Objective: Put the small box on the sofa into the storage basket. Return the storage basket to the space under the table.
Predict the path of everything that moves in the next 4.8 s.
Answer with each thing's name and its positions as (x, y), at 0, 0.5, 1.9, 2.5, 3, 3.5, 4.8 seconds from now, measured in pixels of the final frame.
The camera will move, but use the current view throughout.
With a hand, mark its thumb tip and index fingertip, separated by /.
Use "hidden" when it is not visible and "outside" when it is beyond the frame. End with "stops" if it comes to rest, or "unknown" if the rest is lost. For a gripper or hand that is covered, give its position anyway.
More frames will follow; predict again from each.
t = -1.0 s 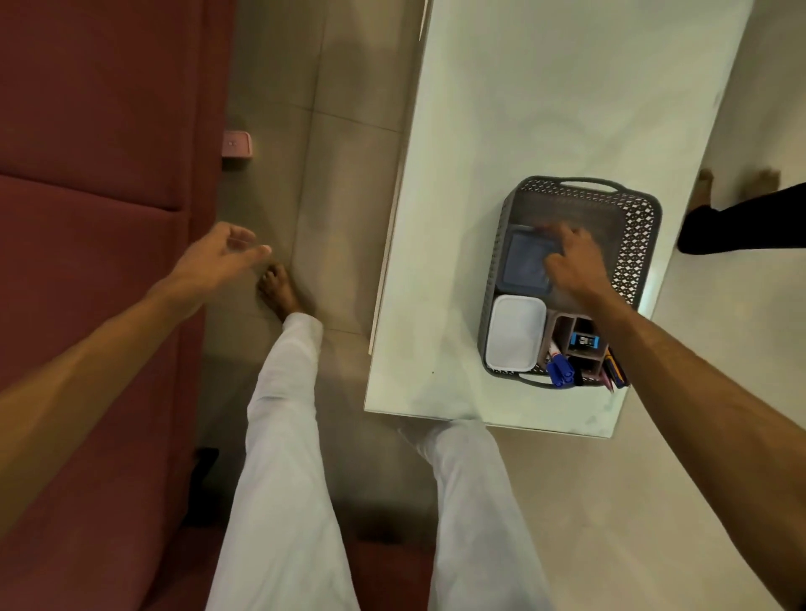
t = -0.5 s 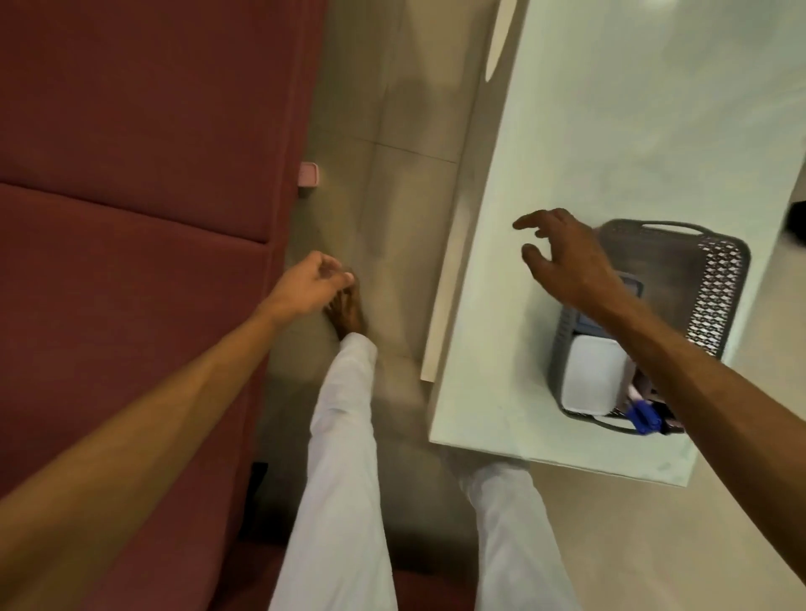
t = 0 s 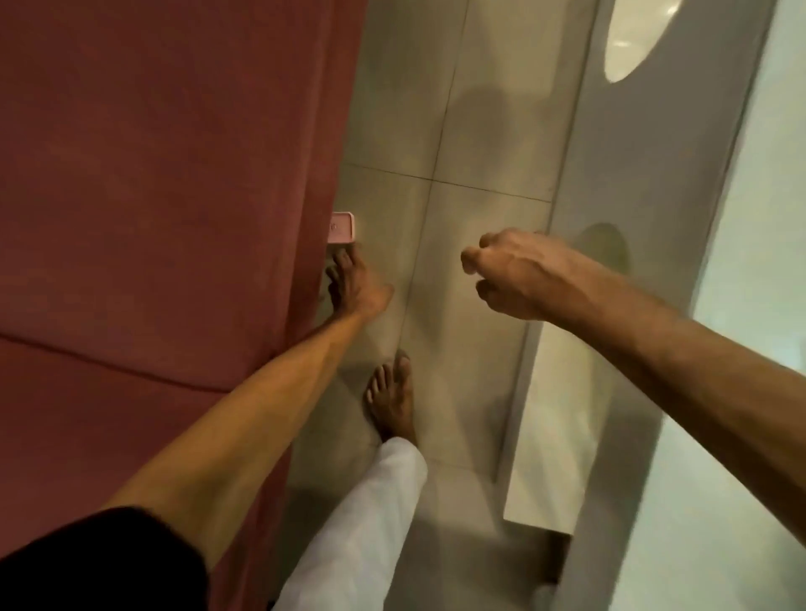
small pink box: (340, 228) (359, 256) outside outside outside outside outside
left hand: (384, 287)/(354, 245) (361, 271)/(348, 246) outside outside outside outside outside
right hand: (477, 274)/(470, 263) (472, 273)/(473, 262) outside outside outside outside outside

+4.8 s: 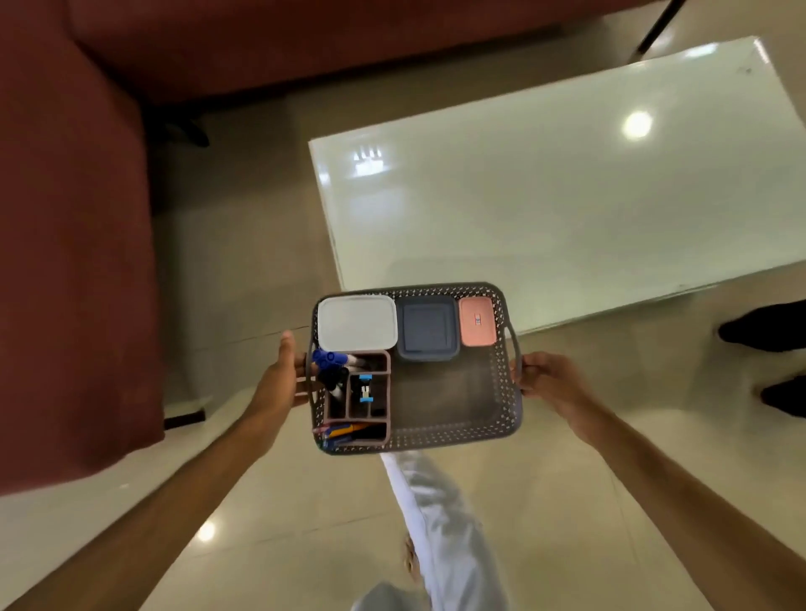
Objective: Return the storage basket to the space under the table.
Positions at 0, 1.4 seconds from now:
small pink box: (477, 321) (499, 328)
grey perforated storage basket: (413, 368) (466, 362)
left hand: (287, 341)/(328, 369) (399, 376)/(406, 369)
right hand: (520, 388)/(509, 379) (528, 355)/(523, 349)

